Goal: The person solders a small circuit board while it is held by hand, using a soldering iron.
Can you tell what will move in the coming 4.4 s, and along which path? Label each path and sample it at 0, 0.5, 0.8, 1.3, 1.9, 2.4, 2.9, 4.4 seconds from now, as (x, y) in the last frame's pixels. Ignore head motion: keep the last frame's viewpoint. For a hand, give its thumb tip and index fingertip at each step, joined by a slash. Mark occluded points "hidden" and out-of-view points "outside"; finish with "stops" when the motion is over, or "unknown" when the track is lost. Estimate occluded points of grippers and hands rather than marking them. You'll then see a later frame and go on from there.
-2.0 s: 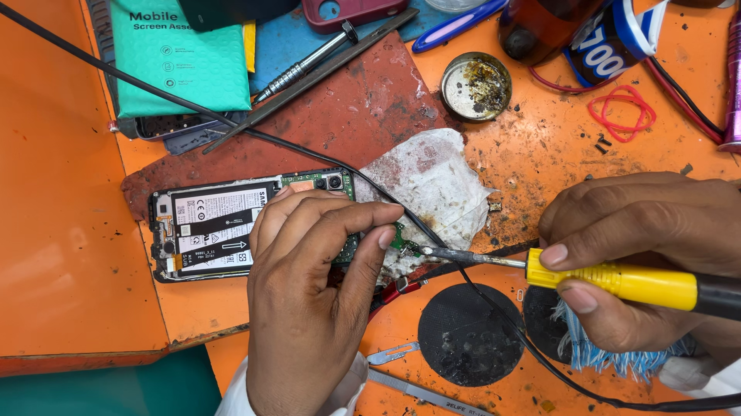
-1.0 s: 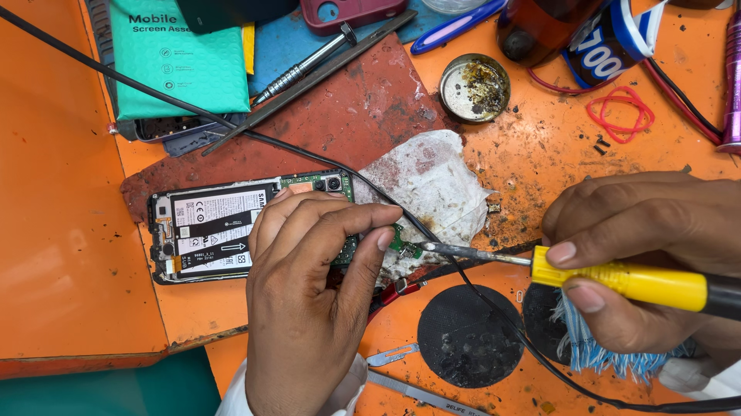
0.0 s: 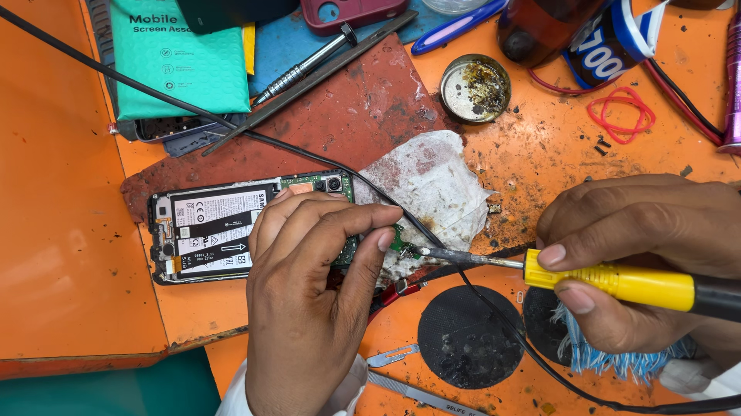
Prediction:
yellow and black soldering iron: (600, 280) (619, 280) (617, 282) (622, 286) (617, 287) (606, 286) (601, 286) (614, 280)
right hand: (561, 272)/(560, 249) (585, 271)/(580, 247) (585, 276)/(576, 248) (581, 277)/(575, 253) (581, 279)/(573, 253) (570, 277)/(562, 252) (561, 278)/(557, 253) (576, 272)/(572, 243)

